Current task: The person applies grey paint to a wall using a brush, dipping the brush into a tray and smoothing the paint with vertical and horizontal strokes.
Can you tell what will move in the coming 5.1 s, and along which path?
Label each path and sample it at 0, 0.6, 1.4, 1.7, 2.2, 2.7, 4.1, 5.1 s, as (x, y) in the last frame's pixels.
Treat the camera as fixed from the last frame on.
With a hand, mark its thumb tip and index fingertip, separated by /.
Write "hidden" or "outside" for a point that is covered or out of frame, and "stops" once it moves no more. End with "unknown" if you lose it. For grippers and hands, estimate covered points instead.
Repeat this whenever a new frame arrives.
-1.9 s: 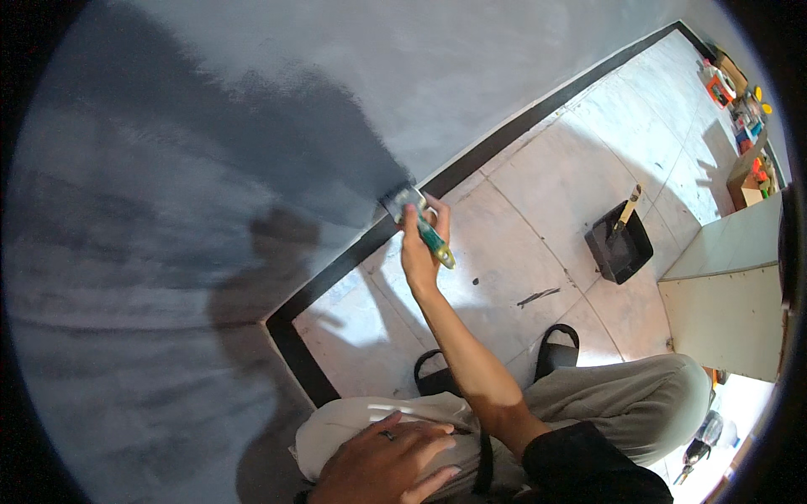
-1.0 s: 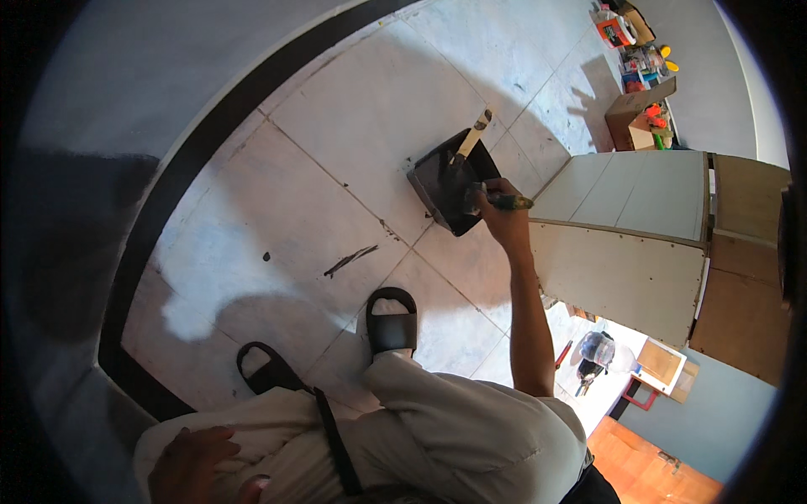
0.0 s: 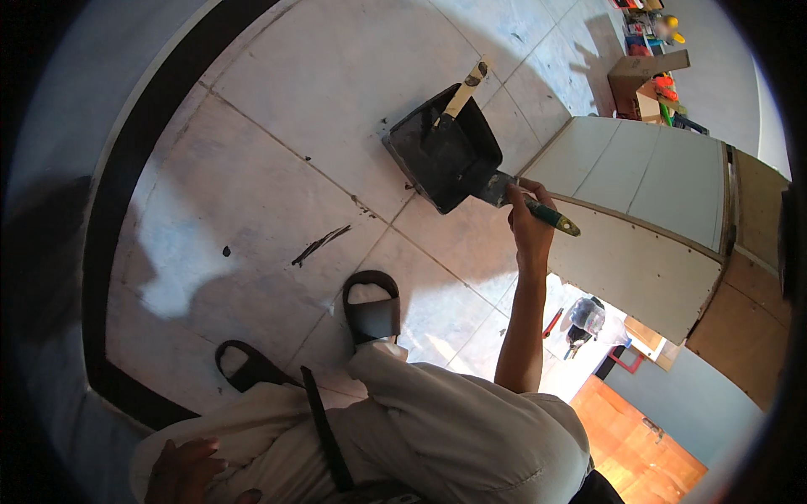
wide paintbrush with green and yellow handle: (520, 199) (522, 209) (551, 198) (499, 219) (496, 226) (517, 242) hidden hidden
left hand: (238, 494)/(214, 463) (244, 497)/(214, 461) (242, 496)/(215, 462) (241, 494)/(217, 461) (248, 492)/(225, 459) (244, 494)/(219, 462) outside unknown
right hand: (511, 186)/(514, 183) (518, 197)/(520, 197) (539, 190)/(543, 184) (503, 221)/(499, 197) (500, 240)/(486, 222) (514, 246)/(502, 229) unknown

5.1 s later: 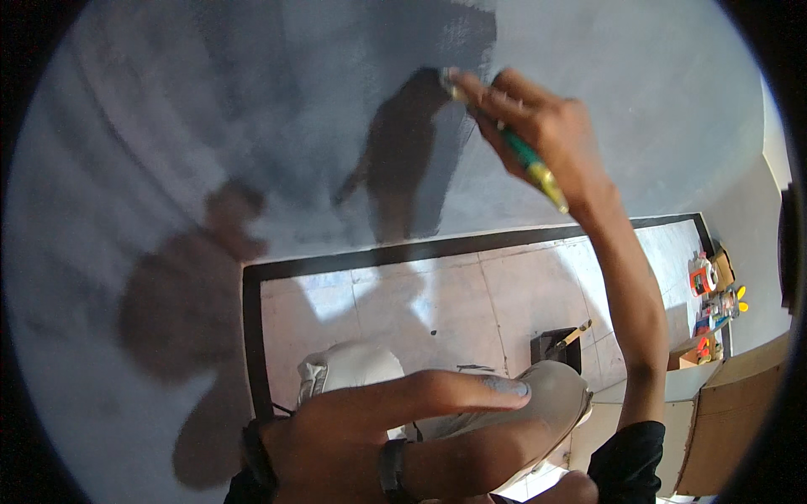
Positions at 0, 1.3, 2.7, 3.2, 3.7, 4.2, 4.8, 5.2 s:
wide paintbrush with green and yellow handle: (492, 121) (445, 204) (454, 196) (594, 84) (485, 180) (467, 209) (492, 128) (452, 212)
left hand: outside (448, 419)/(449, 393) (439, 414)/(439, 387) (441, 393)/(434, 365) (444, 405)/(443, 373) (444, 411)/(443, 378) (442, 399)/(440, 368) (432, 396)/(434, 368)
right hand: (493, 119)/(462, 79) (431, 204)/(439, 181) (451, 204)/(454, 170) (560, 30)/(573, 7) (471, 171)/(481, 152) (456, 205)/(473, 179) (475, 120)/(502, 90) (451, 219)/(438, 183)

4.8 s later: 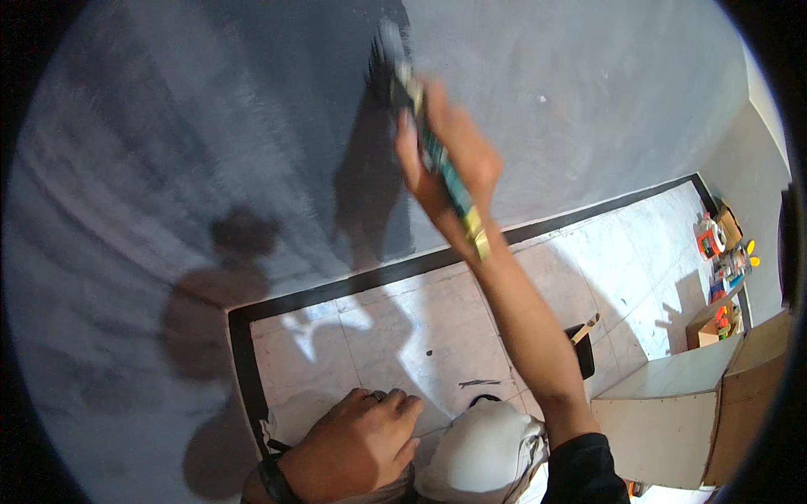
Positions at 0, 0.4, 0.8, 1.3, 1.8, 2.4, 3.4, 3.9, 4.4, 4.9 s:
wide paintbrush with green and yellow handle: (422, 129) (407, 232) (436, 20) (404, 241) (403, 220) (583, 369) (580, 372) (597, 395) (595, 401) (596, 402)
left hand: (418, 444)/(412, 411) (405, 441)/(405, 412) (412, 429)/(405, 397) (406, 453)/(404, 425) (412, 440)/(418, 409) (412, 412)/(426, 378) (437, 382)/(449, 355) (445, 384)/(454, 358) (445, 385)/(452, 356) (434, 387)/(443, 356)
right hand: (403, 123)/(423, 78) (408, 241)/(385, 202) (412, 7)/outside (411, 246)/(379, 229) (409, 221)/(371, 206) (573, 366)/(583, 354) (573, 365)/(579, 361) (594, 384)/(598, 382) (594, 392)/(598, 390) (596, 393)/(600, 392)

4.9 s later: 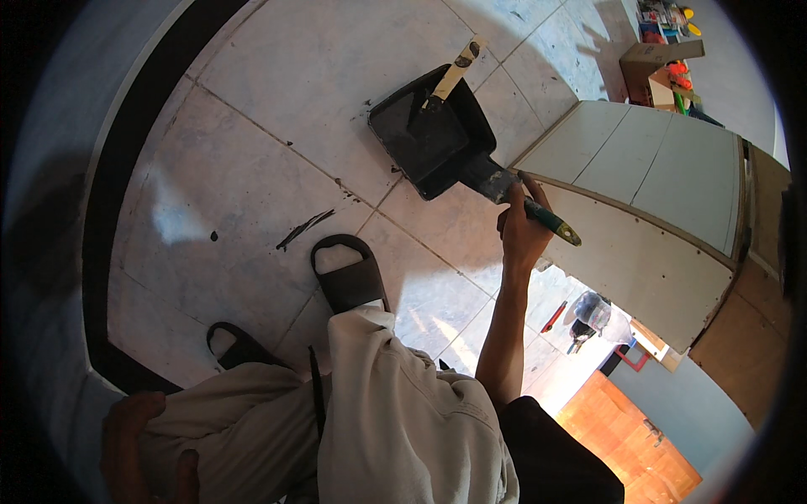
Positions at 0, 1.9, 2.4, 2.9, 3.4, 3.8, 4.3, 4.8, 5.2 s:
wide paintbrush with green and yellow handle: (518, 197) (514, 226) (306, 45) hidden hidden hidden hidden hidden hidden
left hand: (181, 457)/(151, 404) (194, 467)/(164, 418) (259, 488)/(231, 463) (209, 488)/(179, 463) (210, 493)/(178, 475) (213, 489)/(178, 464) (221, 495)/(185, 471) (216, 490)/(180, 471) (214, 473)/(179, 440)
right hand: (514, 185)/(520, 175) (513, 240)/(507, 222) (118, 114)/outside unknown

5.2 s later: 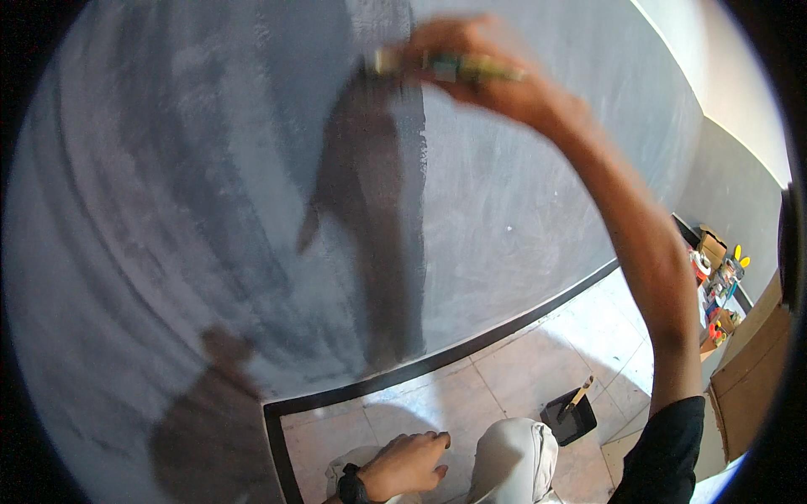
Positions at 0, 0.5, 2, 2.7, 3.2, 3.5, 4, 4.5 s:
wide paintbrush with green and yellow handle: (426, 63) (430, 268) (409, 242) (418, 32) (407, 141) (414, 104) (426, 43) outside
right hand: (419, 91)/(404, 74) (428, 271)/(419, 253) (417, 246)/(393, 218) (425, 45)/(393, 17) (408, 161)/(397, 139) outside (414, 66)/(411, 52) (405, 7)/outside

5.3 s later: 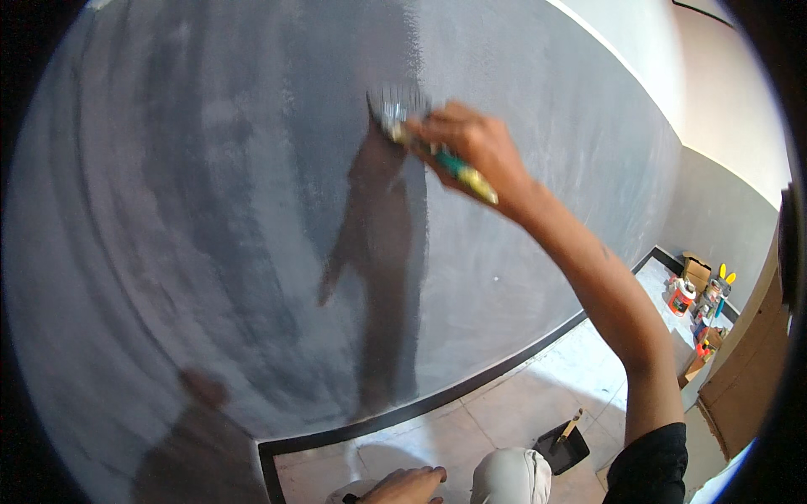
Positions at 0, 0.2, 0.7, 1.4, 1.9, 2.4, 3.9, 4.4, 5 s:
wide paintbrush with green and yellow handle: (422, 142) (435, 181) (443, 15) (475, 218) (478, 331) (595, 460) (594, 470) (594, 470) (610, 453)
left hand: (441, 502)/(439, 480) (442, 502)/(439, 480) (440, 500)/(438, 477) (437, 491)/(437, 467) outside/(431, 483) (434, 489)/(437, 471) (450, 470)/(455, 454) (452, 469)/(456, 454) (424, 483)/(435, 460)
right hand: (425, 150)/(405, 129) (417, 184)/(431, 184) (423, 12)/(430, 17) outside (481, 338)/(472, 322) (588, 455)/(591, 453) (590, 463)/(595, 461) (591, 465)/(595, 462) (602, 453)/(607, 448)

